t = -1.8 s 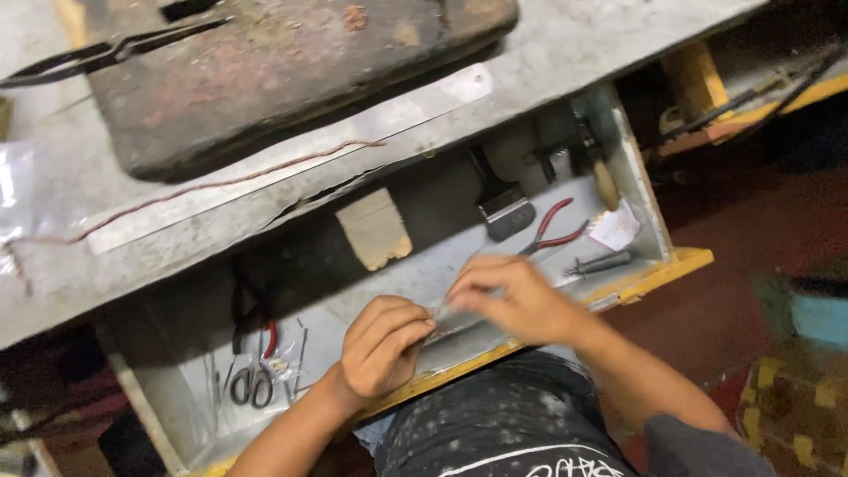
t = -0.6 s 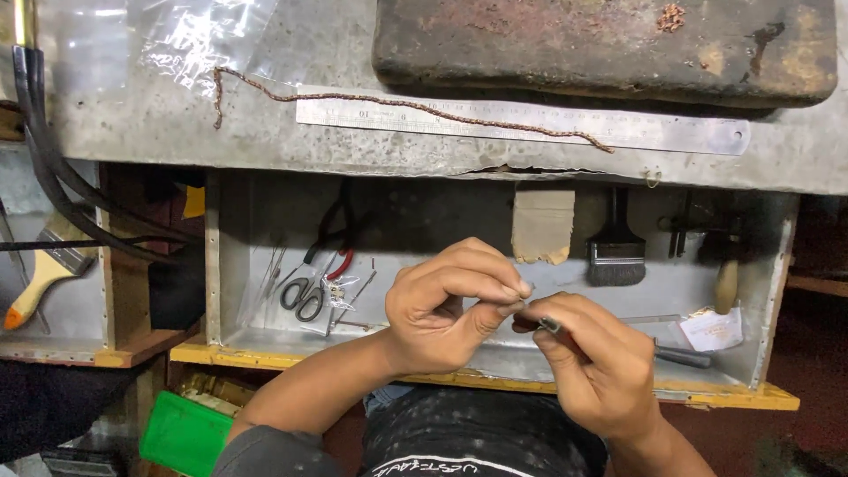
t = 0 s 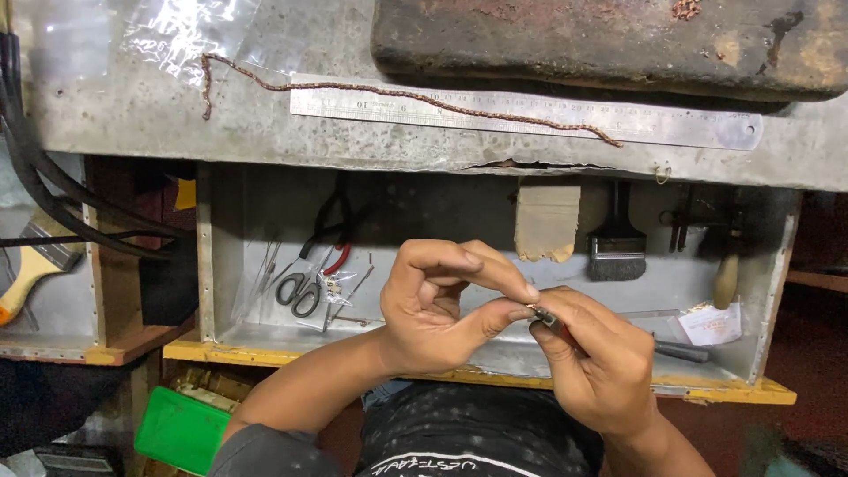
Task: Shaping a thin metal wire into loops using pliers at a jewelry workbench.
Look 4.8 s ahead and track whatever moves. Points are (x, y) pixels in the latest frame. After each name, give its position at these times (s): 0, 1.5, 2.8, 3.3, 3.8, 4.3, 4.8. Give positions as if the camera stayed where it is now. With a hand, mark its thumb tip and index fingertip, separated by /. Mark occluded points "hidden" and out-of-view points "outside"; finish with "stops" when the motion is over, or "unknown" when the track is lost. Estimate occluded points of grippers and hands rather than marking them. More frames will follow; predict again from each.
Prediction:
red-handled needle-nose pliers: (545, 317) outside (596, 310) (538, 310) (545, 315) (539, 310) (547, 319)
tiny wire loop: (533, 306) (530, 268) (534, 298) (529, 300) (530, 299) (531, 298) (535, 312)
left hand: (522, 315)/(473, 269) (521, 282)/(506, 278) (509, 316)/(526, 300) (512, 306)/(522, 292) (522, 306)/(524, 288) (516, 305)/(525, 290) (524, 321)/(534, 304)
right hand: (539, 323)/(531, 300) (691, 15)/(721, 18) (561, 319)/(549, 303) (529, 309)/(527, 287) (527, 310)/(524, 287) (542, 301)/(533, 281) (540, 304)/(532, 299)

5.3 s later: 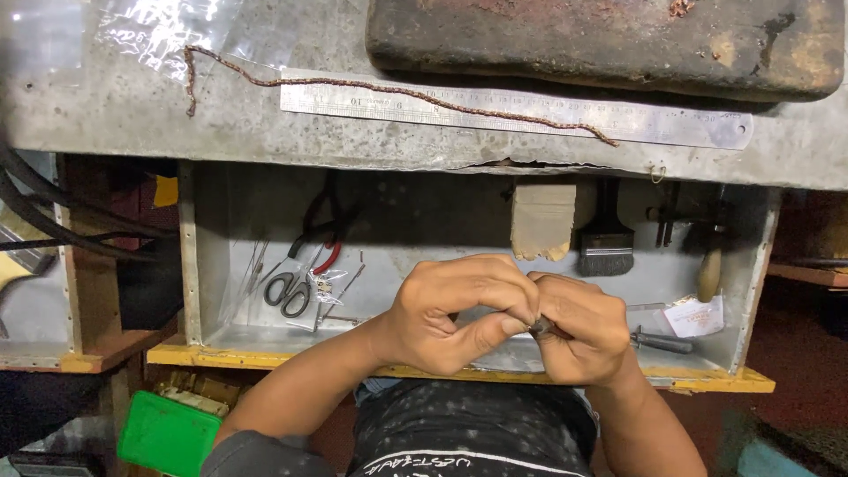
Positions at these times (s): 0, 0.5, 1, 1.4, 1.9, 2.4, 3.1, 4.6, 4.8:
thin copper wire chain: (384, 89) (384, 89) (384, 89) (384, 89) (350, 89) (320, 87) (312, 80) stops
red-handled needle-nose pliers: (541, 326) (547, 332) (544, 272) (606, 293) stops
tiny wire loop: (536, 326) (537, 341) (514, 308) (496, 282) hidden hidden (437, 233) stops
left hand: (526, 317)/(533, 330) (536, 330)/(541, 341) (510, 311)/(519, 308) (487, 284)/(491, 279) (457, 273)/(461, 265) (424, 258)/(427, 250) (420, 242)/(426, 230) (421, 257)/(426, 234) (411, 249)/(425, 230)
right hand: (525, 300)/(528, 331) (527, 308)/(537, 339) (547, 275)/(542, 276) (662, 225)/(670, 228) (619, 128)/(620, 125) (469, 247)/(474, 238) (450, 233)/(461, 225) (449, 247)/(463, 228) (446, 245)/(459, 225)

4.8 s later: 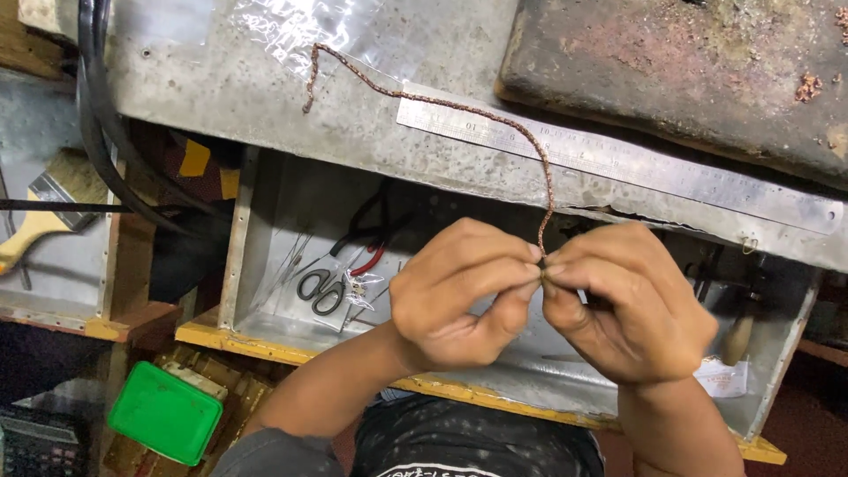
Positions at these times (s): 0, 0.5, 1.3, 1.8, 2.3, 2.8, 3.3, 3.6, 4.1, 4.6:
thin copper wire chain: (464, 109) (478, 111) (483, 116) (477, 120) (461, 117) (449, 121) (469, 125) (500, 127) stops
black-handled flat pliers: (366, 221) (366, 221) (366, 221) (383, 229) (401, 237) (421, 245) (517, 331) (549, 335) (560, 340) (563, 339)
left hand: (525, 290)/(535, 271) (511, 271)/(516, 268) (510, 286)/(508, 281) (400, 222)/(405, 210) (347, 203)/(353, 192) (376, 212)/(384, 199) (511, 318)/(518, 310) (549, 348)/(553, 338) (562, 357)/(559, 344) (553, 367)/(559, 338)
right hand: (550, 288)/(560, 268) (561, 277)/(562, 261) (645, 345)/(635, 333) (475, 310)/(463, 291) (422, 256)/(397, 240) (397, 245)/(404, 243) (507, 346)/(502, 326) (524, 326)/(523, 321) (532, 330)/(548, 322) (537, 324)/(539, 305)

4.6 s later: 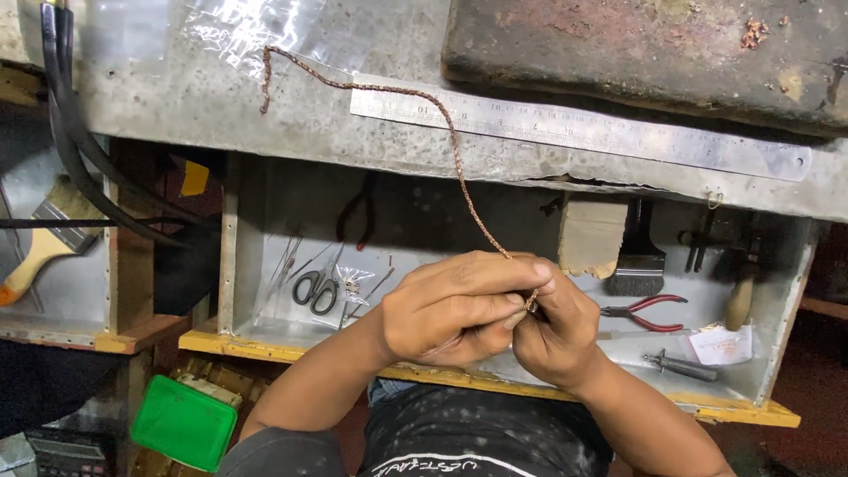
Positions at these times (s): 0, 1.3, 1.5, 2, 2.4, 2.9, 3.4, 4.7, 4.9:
thin copper wire chain: (441, 106) (434, 106) (435, 108) (438, 111) (438, 112) (431, 118) stops
black-handled flat pliers: (534, 309) (514, 307) (512, 309) (515, 313) (518, 315) (519, 320) (518, 311) (558, 315) (555, 311)
left hand: (513, 332)/(518, 303) (500, 316)/(516, 301) (501, 329)/(524, 304) (505, 333)/(530, 310) (507, 334)/(530, 317) (507, 333)/(529, 312) (509, 293)/(514, 300) (508, 307)/(516, 305) (508, 300)/(517, 301)
right hand: (513, 298)/(513, 279) (517, 291)/(519, 291) (516, 285)/(510, 282) (519, 288)/(505, 288) (519, 292)/(505, 291) (522, 291)/(513, 291) (509, 292)/(515, 278) (618, 279)/(577, 280) (600, 276)/(572, 276)

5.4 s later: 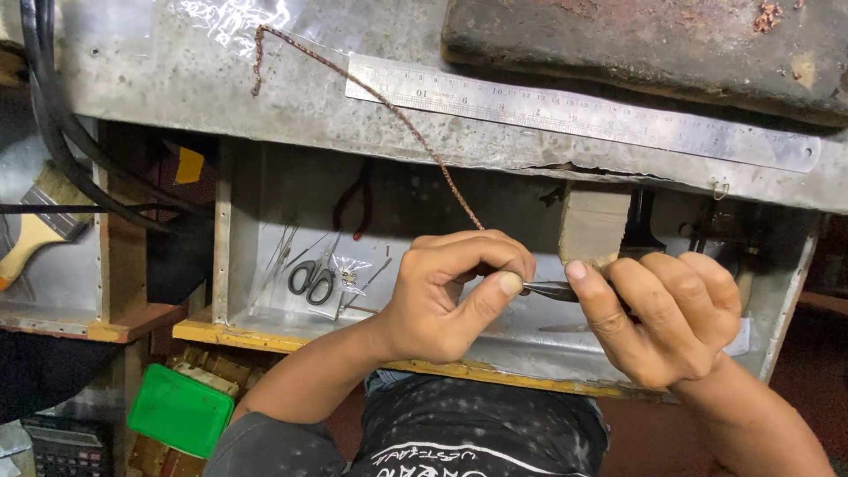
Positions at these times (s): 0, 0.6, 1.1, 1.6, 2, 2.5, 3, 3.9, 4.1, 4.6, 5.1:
thin copper wire chain: (398, 117) (360, 156) hidden hidden hidden (367, 324) outside (472, 462) (512, 417) (605, 313) hidden
black-handled flat pliers: (560, 290) (699, 320) (581, 307) (708, 337) (542, 349) (531, 389) (614, 257) hidden hidden hidden hidden
black paintbrush: (640, 229) (640, 229) (640, 229) (640, 229) (640, 229) (640, 229) (640, 229) (575, 404) (621, 331) (663, 336) (663, 336)
left hand: (516, 276)/(525, 283) (514, 265)/(524, 279) (543, 289)/(548, 280) (650, 319)/(654, 309) (517, 297)/(519, 291) (384, 381)/(380, 346) outside (490, 451)/(471, 400) (575, 405)/(551, 365) (616, 337)/(595, 315) (616, 336)/(601, 336)
right hand: (594, 262)/(573, 262) (657, 291)/(671, 272) (563, 288)/(554, 273) (661, 298)/(658, 301) (541, 382)/(538, 346) (535, 401)/(536, 380) (593, 275)/(622, 274) (561, 302)/(539, 275) (592, 300)/(592, 280) (677, 317)/(650, 302) (671, 343)/(659, 329)

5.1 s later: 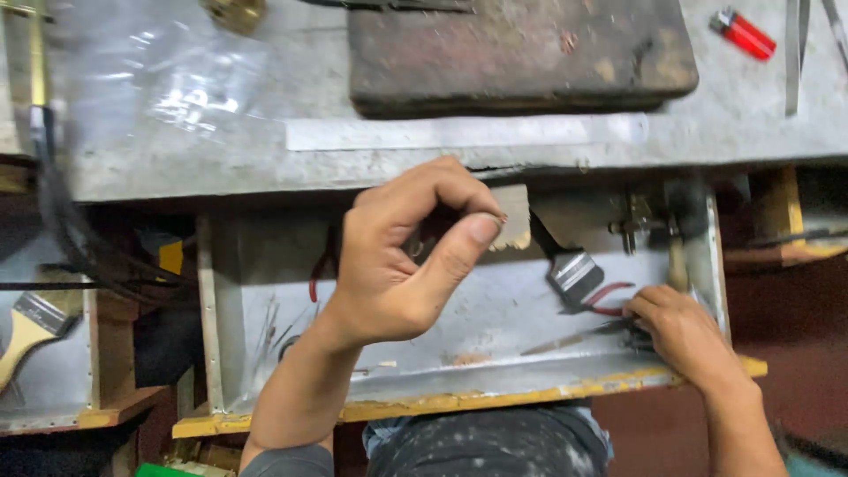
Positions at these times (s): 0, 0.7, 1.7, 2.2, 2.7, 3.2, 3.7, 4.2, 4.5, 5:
thin copper wire chain: hidden hidden (531, 232) (523, 225) (528, 219) (529, 214) hidden hidden hidden hidden
red-handled needle-nose pliers: (603, 299) (604, 278) (622, 279) (555, 236) (545, 234) (541, 236) (546, 235) (546, 245) (549, 255) (552, 268)
left hand: (487, 217)/(490, 233) (495, 212)/(495, 220) (528, 235)/(523, 235) (519, 225)/(514, 219) (523, 217)/(517, 220) (525, 216)/(519, 207) (525, 226)/(514, 215) (528, 230)/(530, 222) (528, 236)/(538, 238) (540, 258)/(547, 261)
right hand: (641, 323)/(627, 313) (607, 278)/(614, 258) (628, 283)/(600, 268) (554, 234)/(537, 227) (552, 236)/(532, 226) (545, 241)/(531, 219) (577, 212)/(539, 205) (547, 238)/(533, 228) (539, 247)/(533, 240) (553, 244)/(533, 259)

